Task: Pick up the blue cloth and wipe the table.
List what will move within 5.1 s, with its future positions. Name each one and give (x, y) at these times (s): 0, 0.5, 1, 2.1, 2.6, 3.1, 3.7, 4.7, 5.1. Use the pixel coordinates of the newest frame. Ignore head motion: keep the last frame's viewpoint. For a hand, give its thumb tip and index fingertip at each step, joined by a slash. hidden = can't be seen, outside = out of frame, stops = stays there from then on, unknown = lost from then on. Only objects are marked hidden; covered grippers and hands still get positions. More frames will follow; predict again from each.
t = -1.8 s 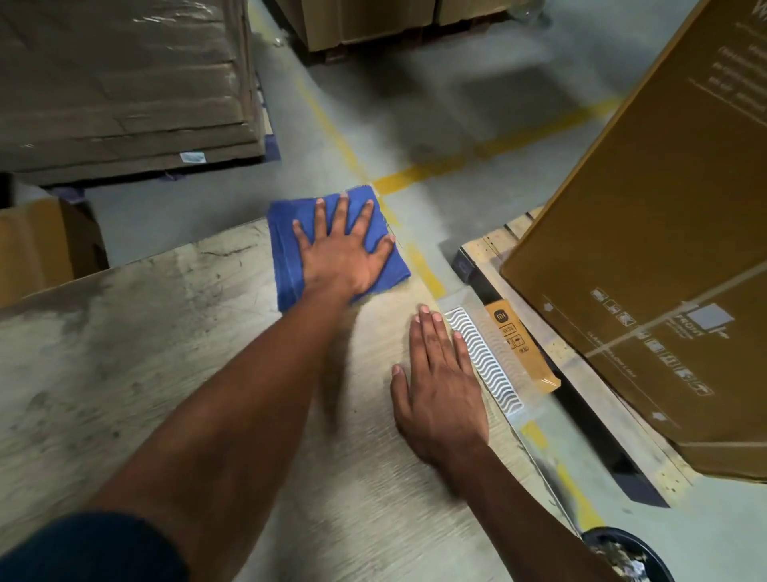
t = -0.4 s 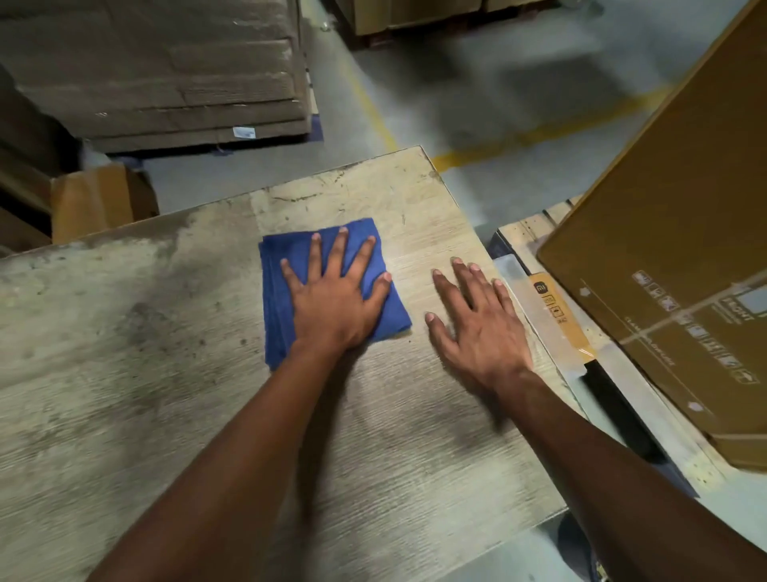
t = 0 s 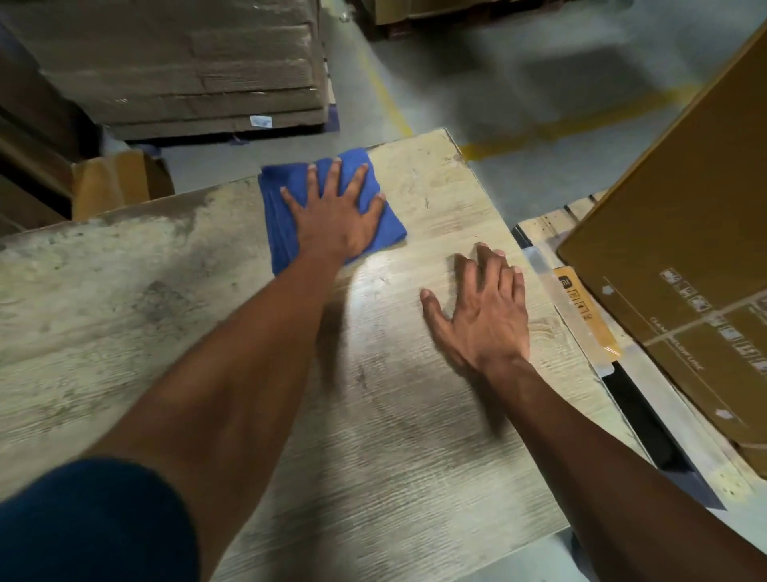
blue folded cloth: (328, 210) (313, 202) (294, 218) (276, 215) (249, 238) (225, 291) (193, 301) (285, 407) (291, 412)
left hand: (381, 196)/(359, 170) (365, 187)/(343, 161) (349, 202)/(328, 171) (322, 190)/(302, 164) (295, 209)/(274, 181) (274, 257)/(251, 221) (243, 272)/(223, 233) (254, 358)/(275, 326) (183, 346)/(189, 301)
right hand: (429, 288)/(465, 253) (411, 298)/(412, 250) (399, 236)/(406, 219) (385, 223)/(388, 185) (382, 225)/(386, 185) (303, 232)/(307, 195) (300, 233)/(302, 193) (276, 327)/(284, 296) (226, 406)/(250, 341)

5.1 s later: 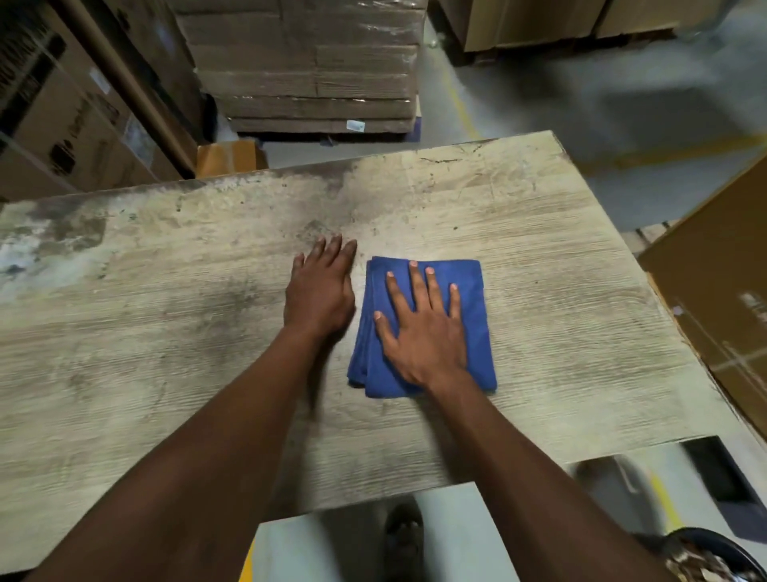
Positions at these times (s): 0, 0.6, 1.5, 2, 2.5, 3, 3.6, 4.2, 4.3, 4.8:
blue folded cloth: (423, 326) (411, 300) (429, 422) (429, 388) (441, 274) (493, 271) (520, 292) (539, 290) (551, 267) (542, 318)
left hand: (341, 268)/(347, 236) (344, 271)/(346, 236) (352, 268)/(347, 235) (359, 270)/(351, 238) (359, 268)/(354, 236) (359, 268)/(354, 234) (454, 239)/(455, 213) (460, 238)/(460, 206) stops
right hand: (379, 310)/(395, 269) (377, 282)/(386, 247) (399, 389)/(429, 350) (386, 360)/(415, 319) (400, 256)/(420, 227) (456, 248)/(486, 224) (483, 264)/(509, 235) (501, 266)/(521, 235) (516, 242)/(540, 216) (503, 289)/(532, 259)

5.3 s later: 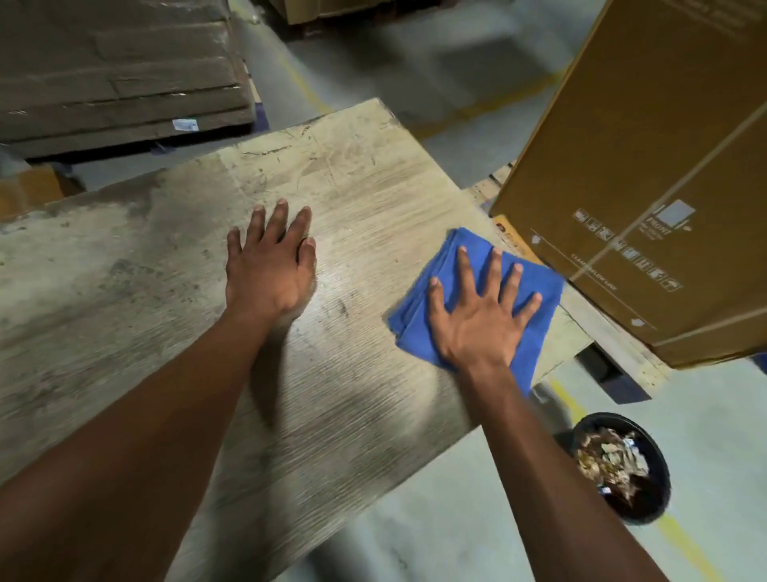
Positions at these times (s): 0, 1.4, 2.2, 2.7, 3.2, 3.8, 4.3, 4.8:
blue folded cloth: (479, 308) (350, 444) (266, 463) (234, 484) (203, 494) outside outside (42, 542)
left hand: (308, 236)/(301, 203) (286, 296)/(310, 273) (242, 314)/(255, 297) (298, 458)/(262, 391) (278, 469)/(250, 397) (211, 555)/(177, 478) (142, 536)/(100, 469) (107, 484)/(55, 438)
right hand: (439, 280)/(470, 250) (290, 448)/(298, 384) (196, 480)/(232, 401) (317, 376)/(305, 333) (293, 378)/(293, 326) (240, 430)/(260, 358) (220, 442)/(246, 366) (219, 444)/(243, 369)

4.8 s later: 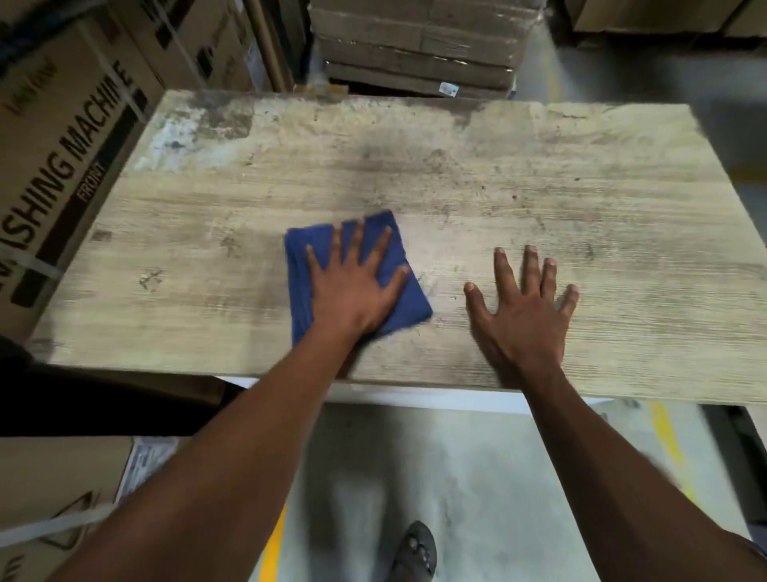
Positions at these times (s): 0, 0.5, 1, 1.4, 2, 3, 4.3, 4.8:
blue folded cloth: (352, 280) (455, 248) (473, 154) (466, 185) (469, 175) (425, 135) (343, 199) (336, 117)
left hand: (404, 267)/(382, 227) (511, 251)/(502, 211) (523, 152)/(506, 124) (521, 183)/(508, 150) (522, 180)/(511, 148) (474, 129)/(460, 102) (392, 199)/(379, 159) (378, 104)/(363, 83)
right hand: (475, 284)/(505, 249) (536, 235)/(543, 221) (540, 193)/(553, 167) (536, 190)/(554, 167) (537, 191)/(555, 166) (470, 187)/(484, 157) (451, 177)/(474, 152) (391, 152)/(407, 123)

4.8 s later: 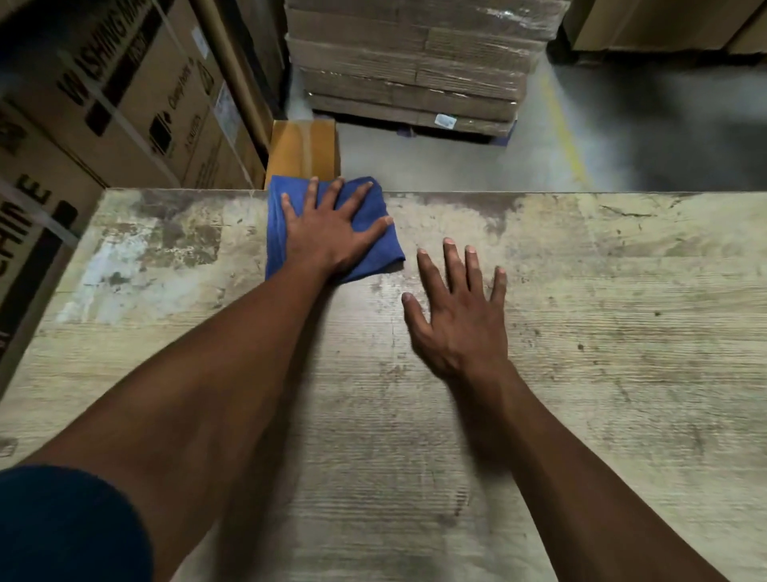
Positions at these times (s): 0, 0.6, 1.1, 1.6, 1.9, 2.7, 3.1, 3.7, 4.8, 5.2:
blue folded cloth: (331, 230) (301, 255) (371, 334) (307, 401) (385, 379) (420, 530) outside outside (168, 453) (92, 560)
left hand: (388, 218)/(364, 181) (360, 244)/(336, 203) (432, 332)/(414, 278) (375, 387)/(342, 327) (457, 364)/(415, 310) (504, 515)/(449, 435) outside/(414, 518) outside/(295, 500) (243, 433)/(204, 373) (177, 515)/(133, 447)
right hand: (410, 293)/(428, 247) (408, 290)/(427, 243) (440, 281)/(438, 244) (563, 410)/(566, 356) (566, 423)/(574, 368) (556, 476)/(569, 417) (542, 520)/(568, 448) (440, 543)/(463, 458) (298, 474)/(333, 392) (298, 465)/(329, 390)

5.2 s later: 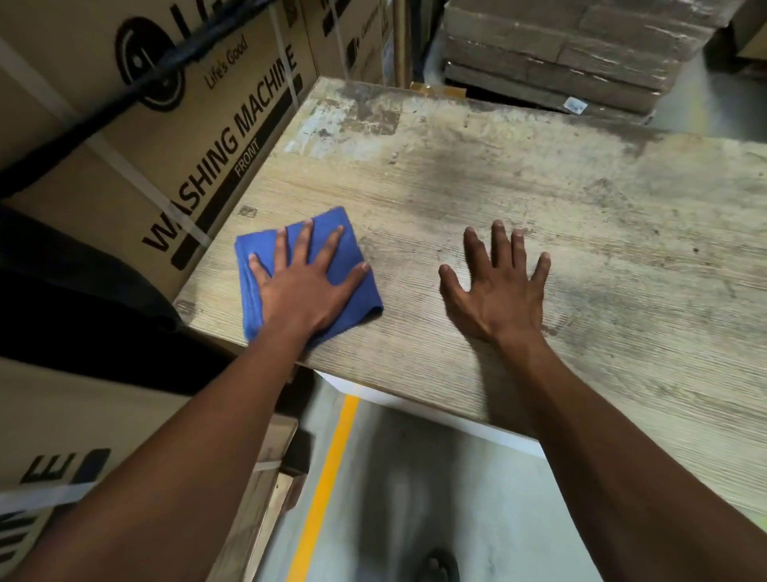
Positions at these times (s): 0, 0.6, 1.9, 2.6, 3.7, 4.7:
blue folded cloth: (304, 280) (264, 277) (376, 252) (455, 127) (439, 136) (388, 140)
left hand: (364, 264)/(336, 225) (319, 257)/(288, 224) (436, 246)/(417, 203) (509, 121)/(494, 97) (490, 133)/(478, 107) (437, 132)/(426, 106)
right hand: (446, 263)/(473, 228) (378, 264)/(405, 225) (451, 232)/(463, 197) (495, 181)/(510, 153) (493, 175)/(514, 155) (447, 143)/(465, 122)

